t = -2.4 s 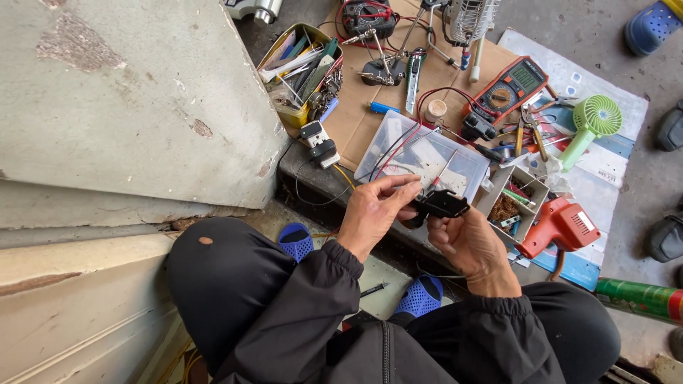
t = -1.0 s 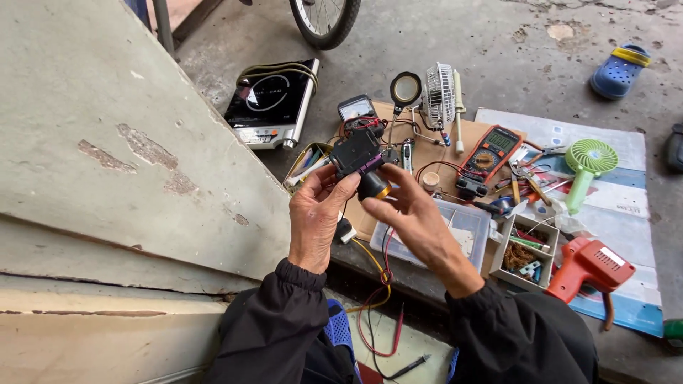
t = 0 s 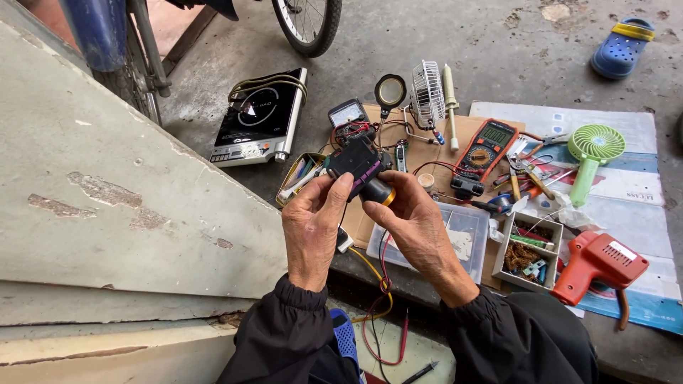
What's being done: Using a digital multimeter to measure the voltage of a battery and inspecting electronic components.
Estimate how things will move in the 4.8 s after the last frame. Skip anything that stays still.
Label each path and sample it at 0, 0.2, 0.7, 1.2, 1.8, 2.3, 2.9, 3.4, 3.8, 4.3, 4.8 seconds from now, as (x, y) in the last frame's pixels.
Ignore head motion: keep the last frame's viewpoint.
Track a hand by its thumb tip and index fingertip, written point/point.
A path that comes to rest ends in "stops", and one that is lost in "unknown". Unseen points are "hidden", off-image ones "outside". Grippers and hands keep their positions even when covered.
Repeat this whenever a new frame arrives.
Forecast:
black headlamp with orange rim: (363, 171) (363, 168) (365, 166) (375, 163) (385, 182) (380, 190) (381, 194) stops
left hand: (352, 179)/(350, 181) (347, 179)/(349, 179) (342, 171)/(347, 168) (352, 170)/(356, 164) (364, 185)/(368, 169) (360, 190)/(363, 176) (364, 196)/(366, 183) (363, 198)/(365, 186) (364, 198)/(364, 186) (372, 208)/(368, 193) (369, 206)/(365, 197)
right hand: (364, 209)/(378, 175) (366, 208)/(379, 175) (391, 193)/(389, 166) (417, 180)/(397, 172) (409, 180)/(380, 192) (399, 186)/(376, 201) (403, 185)/(385, 204) (397, 190)/(383, 210) (396, 191)/(376, 209) (401, 196)/(384, 213) (394, 202)/(376, 222)

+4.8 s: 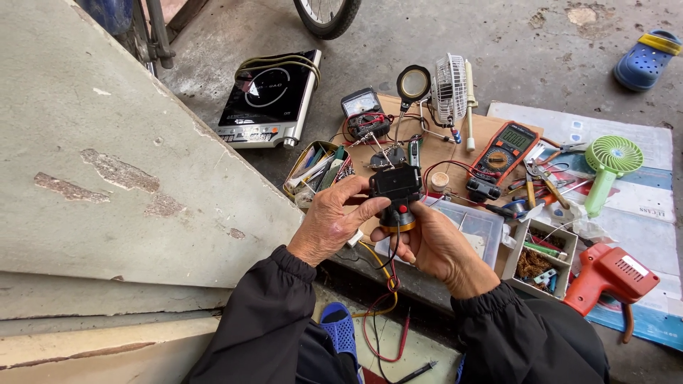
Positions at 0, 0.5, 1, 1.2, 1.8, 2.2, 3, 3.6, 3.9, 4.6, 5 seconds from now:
black headlamp with orange rim: (397, 194) (396, 203) (396, 213) (407, 234) (406, 245) (409, 243) (406, 235) (402, 234) stops
left hand: (387, 202)/(383, 192) (391, 213)/(388, 188) (344, 189)/(360, 189) (373, 218)/(382, 224) (376, 228)/(386, 239) (389, 232)/(389, 239) (395, 231)/(392, 228) (396, 234)/(389, 228) (395, 233)/(389, 227) (394, 243)/(388, 228) (379, 233)/(387, 232)
right hand: (408, 198)/(388, 218) (411, 196)/(394, 212) (412, 187)/(390, 208) (411, 202)/(397, 222) (409, 223)/(398, 242) (415, 226)/(404, 242) (418, 230)/(418, 221) (418, 231)/(417, 221) (417, 235)/(417, 223) stops

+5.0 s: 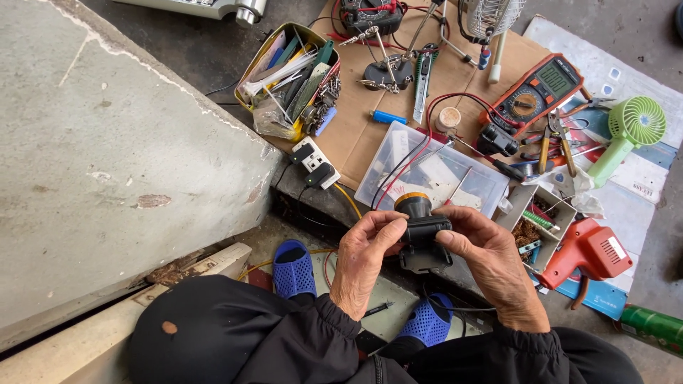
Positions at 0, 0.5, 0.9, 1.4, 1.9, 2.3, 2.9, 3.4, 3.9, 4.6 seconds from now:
black headlamp with orange rim: (422, 230) (414, 211) (422, 212) (425, 214) (424, 214) (423, 212) (419, 225) (421, 237) (425, 259) (384, 201)
left hand: (400, 227)/(407, 222) (396, 215)/(398, 212) (404, 218)/(407, 213) (409, 219)/(411, 214) (408, 222)/(411, 216) (431, 235)/(413, 215) (413, 239)/(404, 218) (408, 246)/(400, 228) (424, 273)/(412, 241) (392, 202)/(379, 189)
right hand: (441, 239)/(437, 216) (433, 214)/(451, 192) (445, 213)/(450, 197) (448, 215)/(449, 200) (447, 216)/(449, 200) (445, 216)/(444, 202) (443, 213)/(435, 198) (439, 219)/(433, 214) (426, 247)/(423, 237) (443, 192)/(445, 186)

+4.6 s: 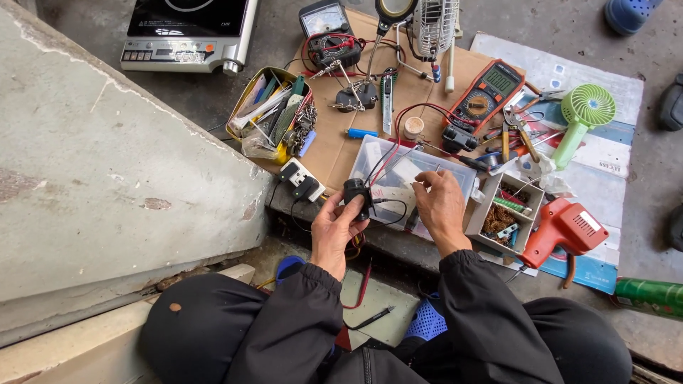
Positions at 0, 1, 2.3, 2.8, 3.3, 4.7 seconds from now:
black headlamp with orange rim: (357, 199) (388, 199) (392, 197) (392, 196) (388, 195) (396, 196)
left hand: (363, 198)/(353, 191) (392, 203)/(377, 189) (394, 201)/(383, 191) (393, 198)/(383, 188) (386, 196)/(378, 188) (395, 198)/(381, 196)
right hand: (414, 187)/(416, 182) (396, 181)/(400, 187) (407, 175)/(410, 181) (410, 174)/(411, 180) (414, 171)/(413, 177) (417, 225)/(417, 227)

